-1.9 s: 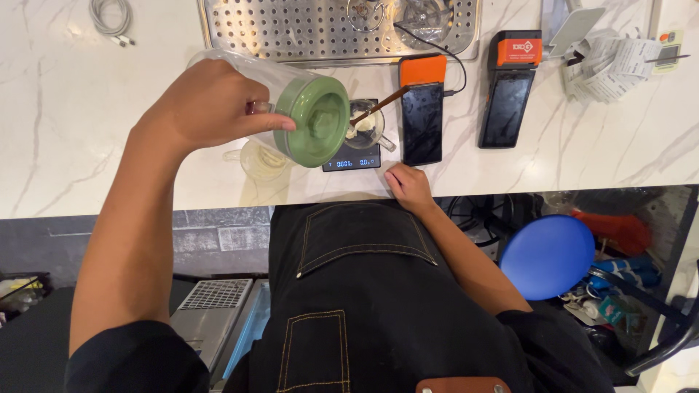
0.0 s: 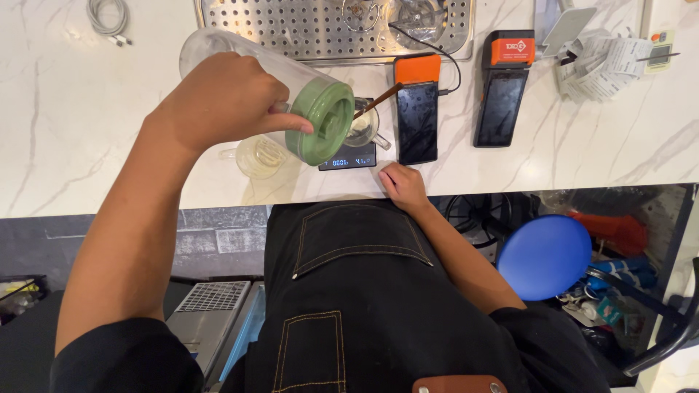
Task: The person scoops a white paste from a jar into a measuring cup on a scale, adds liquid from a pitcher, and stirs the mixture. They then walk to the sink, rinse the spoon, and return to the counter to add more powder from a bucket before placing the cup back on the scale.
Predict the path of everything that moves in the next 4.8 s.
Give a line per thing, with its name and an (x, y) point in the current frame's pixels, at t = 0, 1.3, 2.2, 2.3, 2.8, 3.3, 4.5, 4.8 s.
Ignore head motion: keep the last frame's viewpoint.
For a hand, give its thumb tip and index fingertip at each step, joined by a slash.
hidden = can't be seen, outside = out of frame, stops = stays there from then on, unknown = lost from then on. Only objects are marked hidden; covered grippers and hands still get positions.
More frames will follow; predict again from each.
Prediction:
clear pitcher with green lid: (273, 90) (274, 93) (273, 92) (272, 91) (285, 100) (291, 102) outside outside
left hand: (306, 137)/(262, 117) (299, 129)/(257, 113) (304, 132)/(259, 116) (305, 134)/(259, 116) (288, 121)/(245, 112) (277, 114)/(233, 109) (201, 44)/(201, 36) (198, 206)/(199, 213)
right hand: (380, 174)/(384, 174) (380, 174)/(384, 173) (380, 174)/(384, 174) (380, 174)/(384, 175) (380, 174)/(384, 175) (380, 174)/(384, 173) (360, 206)/(359, 208) (307, 230)/(311, 230)

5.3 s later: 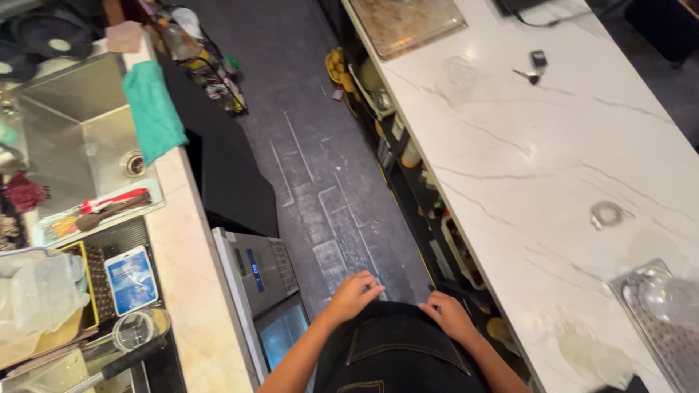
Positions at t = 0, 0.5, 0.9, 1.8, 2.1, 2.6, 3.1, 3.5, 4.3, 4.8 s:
clear measuring cup with handle: outside outside outside outside outside (442, 309) (345, 301) (350, 355) outside (325, 383)
small wooden spoon: outside outside outside outside outside (467, 293) (343, 275) (333, 342) outside (308, 369)
left hand: (382, 291)/(374, 292) (416, 305)/(434, 290) (535, 382)/(547, 380) outside outside (447, 342)/(428, 287) (364, 325)/(315, 315) (373, 362)/(334, 387) outside (347, 376)/(303, 382)
right hand: (421, 308)/(429, 309) (452, 335)/(451, 335) outside outside outside (480, 317)/(475, 320) (384, 269)/(385, 272) (363, 301)/(363, 302) outside (360, 298)/(360, 303)

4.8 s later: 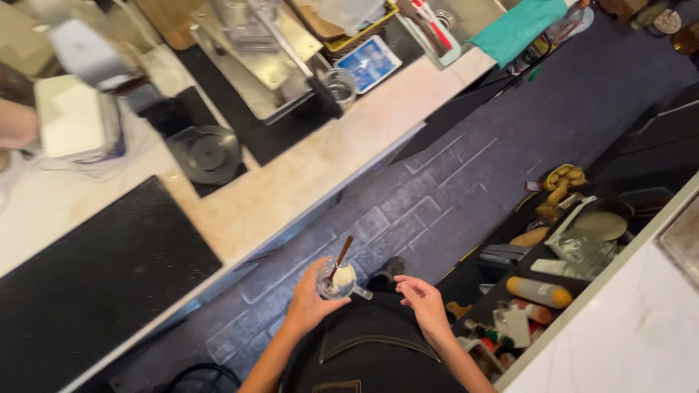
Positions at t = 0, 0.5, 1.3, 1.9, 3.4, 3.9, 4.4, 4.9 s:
clear measuring cup with handle: (337, 281) (466, 189) (438, 92) (427, 88) hidden (434, 69) stops
small wooden spoon: (341, 259) (471, 186) (441, 99) (421, 89) hidden (440, 50) stops
dark wooden ladle: hidden hidden hidden hidden hidden (412, 58) (409, 36) (421, 4)
dark brown spatula: hidden (414, 27) (414, 27) (414, 27) (423, 17) (421, 23) (419, 22) (427, 36)
left hand: (349, 300)/(328, 258) (461, 218)/(446, 176) (444, 125)/(418, 93) (439, 104)/(405, 91) (413, 44)/(410, 46) (413, 46)/(403, 48) (413, 31)/(411, 41) (427, 10)/(424, 20)
right hand: (406, 286)/(399, 286) (490, 217)/(478, 218) (437, 51)/(437, 38) (441, 37)/(439, 24) (418, 31)/(413, 8) (420, 37)/(413, 9) (422, 39)/(416, 3) (433, 36)/(426, 8)

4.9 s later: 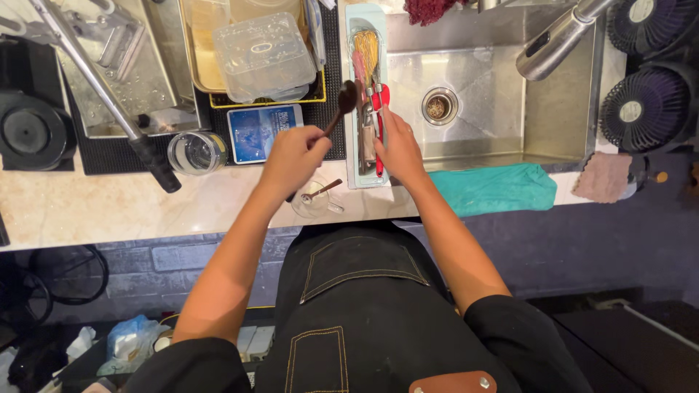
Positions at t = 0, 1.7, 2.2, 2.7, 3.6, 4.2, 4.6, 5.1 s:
clear measuring cup with handle: (312, 200) (312, 200) (312, 200) (312, 200) (312, 200) (312, 200) (320, 188) (449, 264)
small wooden spoon: (322, 190) (322, 190) (322, 190) (322, 190) (322, 190) (322, 190) (333, 180) (474, 262)
dark wooden ladle: (331, 126) hidden (253, 245) (259, 256) (275, 280) (426, 332) (440, 313) (501, 289)
left hand: (328, 141)/(327, 145) (247, 270)/(250, 267) (207, 304)/(210, 294) (259, 273)/(258, 261) (259, 270)/(263, 269) (309, 215)/(299, 178) (328, 198)/(298, 168) (436, 269)/(427, 231)
right hand: (376, 140)/(388, 105) (384, 188)/(383, 180) (263, 238)/(262, 230) (250, 280)/(253, 272) (283, 283)/(287, 277) (431, 334)/(436, 324) (455, 340)/(457, 333) (502, 316)/(504, 307)

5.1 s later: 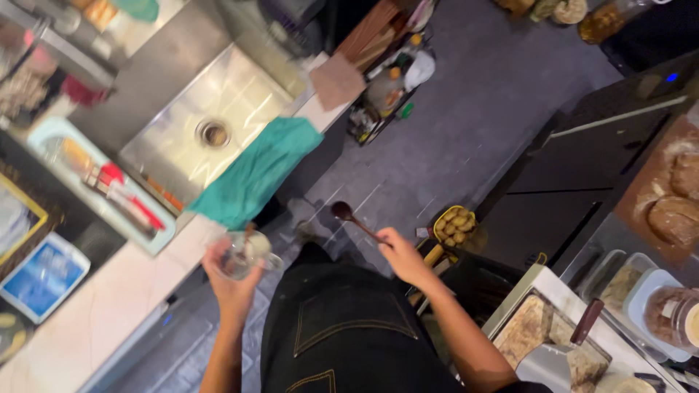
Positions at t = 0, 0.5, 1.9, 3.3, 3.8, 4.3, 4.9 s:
clear measuring cup with handle: (245, 254) (456, 135) outside (693, 200) (698, 144) (689, 17) outside
small wooden spoon: (248, 238) (487, 131) outside outside outside outside outside
dark wooden ladle: (363, 226) (474, 120) outside outside outside outside outside
left hand: (263, 263)/(223, 242) (445, 170)/(451, 123) (666, 128)/(697, 141) (645, 201)/(676, 208) (659, 159)/(676, 149) (654, 55)/(669, 23) outside
right hand: (381, 246)/(379, 237) (464, 147)/(465, 141) (602, 169)/(598, 166) (597, 226)/(592, 224) (591, 200)/(586, 196) (641, 97)/(628, 97) (615, 24)/(604, 24)

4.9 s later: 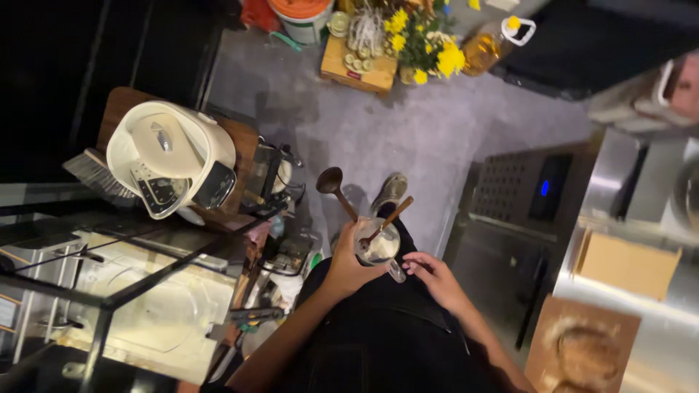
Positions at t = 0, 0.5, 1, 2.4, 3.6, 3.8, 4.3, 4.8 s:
clear measuring cup with handle: (376, 241) (382, 112) (289, 38) (270, 30) (272, 28) (263, 24) stops
small wooden spoon: (388, 221) (388, 87) (289, 18) (265, 17) (268, 12) (257, 9) (250, 14) (258, 13)
dark wooden ladle: (342, 199) (331, 84) (239, 35) (234, 32) (237, 25) (223, 27) stops
orange bucket lid: (300, 5) (300, 5) (300, 5) outside stops
left hand: (388, 262)/(369, 219) (399, 134)/(361, 93) (309, 40)/(271, 26) (285, 32)/(260, 25) (287, 30)/(261, 20) (279, 28)/(253, 15) stops
right hand: (412, 263)/(404, 256) (435, 108)/(427, 106) (381, 115)/(378, 107) (305, 7)/outside (305, 13)/outside (301, 7)/outside (295, 9)/outside (298, 13)/outside

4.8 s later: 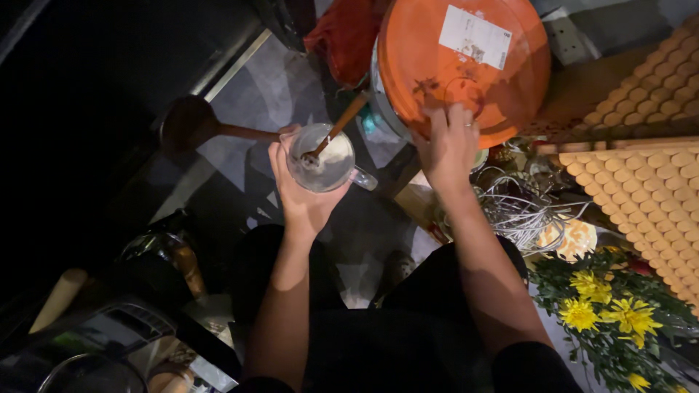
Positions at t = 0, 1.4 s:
small wooden spoon: (337, 127) (331, 114)
left hand: (354, 173)/(316, 136) (349, 162)/(304, 124)
right hand: (416, 136)/(429, 109) (492, 131)/(501, 123)

